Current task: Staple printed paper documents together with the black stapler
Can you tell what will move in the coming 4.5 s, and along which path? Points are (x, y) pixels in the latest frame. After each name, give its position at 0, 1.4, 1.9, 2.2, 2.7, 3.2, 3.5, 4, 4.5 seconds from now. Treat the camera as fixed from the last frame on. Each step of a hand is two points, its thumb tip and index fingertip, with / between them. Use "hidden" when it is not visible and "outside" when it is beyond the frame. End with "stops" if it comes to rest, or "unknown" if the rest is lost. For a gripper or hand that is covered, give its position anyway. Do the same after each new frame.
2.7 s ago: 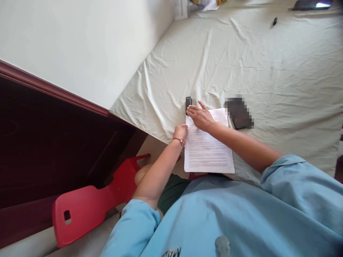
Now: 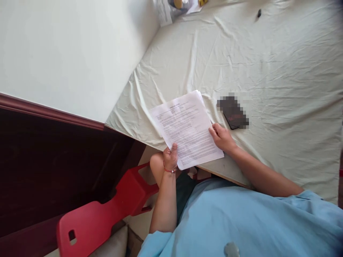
stack of printed paper documents: (188, 130) (190, 139) (188, 127) (193, 130) (200, 152) (205, 155) (205, 159) (206, 151) (205, 148)
left hand: (175, 144)/(179, 143) (173, 146)/(175, 143) (174, 135)/(172, 131) (168, 138)/(177, 136) (181, 151)/(189, 148) (184, 149)/(192, 145) (184, 151)/(193, 150) (187, 145)/(190, 146) (187, 145)/(191, 147)
right hand: (209, 128)/(209, 131) (206, 132)/(202, 135) (201, 129)/(197, 123) (206, 129)/(202, 126) (209, 142)/(208, 141) (216, 130)/(217, 115) (191, 123)/(190, 123) (190, 119)/(191, 122) (214, 115)/(214, 111)

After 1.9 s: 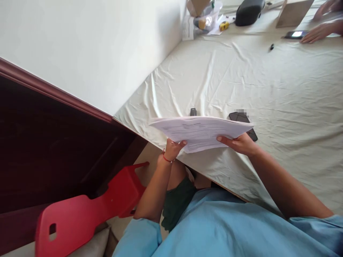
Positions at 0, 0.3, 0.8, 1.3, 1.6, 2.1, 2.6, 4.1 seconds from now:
stack of printed paper documents: (203, 133) (207, 136) (209, 159) (213, 163) (213, 166) (213, 159) (213, 156) (201, 142)
left hand: (187, 138)/(184, 134) (182, 141)/(188, 140) (191, 155)/(197, 154) (194, 154)/(200, 151) (193, 155)/(200, 156) (196, 151)/(197, 152) (196, 150)/(198, 153) (185, 151)/(186, 160)
right hand: (218, 137)/(213, 130) (220, 137)/(215, 135) (220, 151)/(216, 150) (227, 140)/(230, 126) (203, 130)/(201, 129) (200, 125)/(200, 129) (226, 126)/(225, 122) (224, 142)/(225, 145)

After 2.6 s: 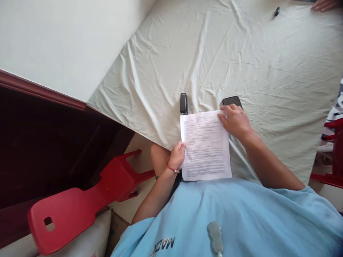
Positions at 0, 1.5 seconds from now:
stack of printed paper documents: (205, 146) (193, 132)
left hand: (188, 141)/(190, 143) (176, 143)/(178, 151)
right hand: (219, 115)/(219, 111) (217, 132)/(217, 134)

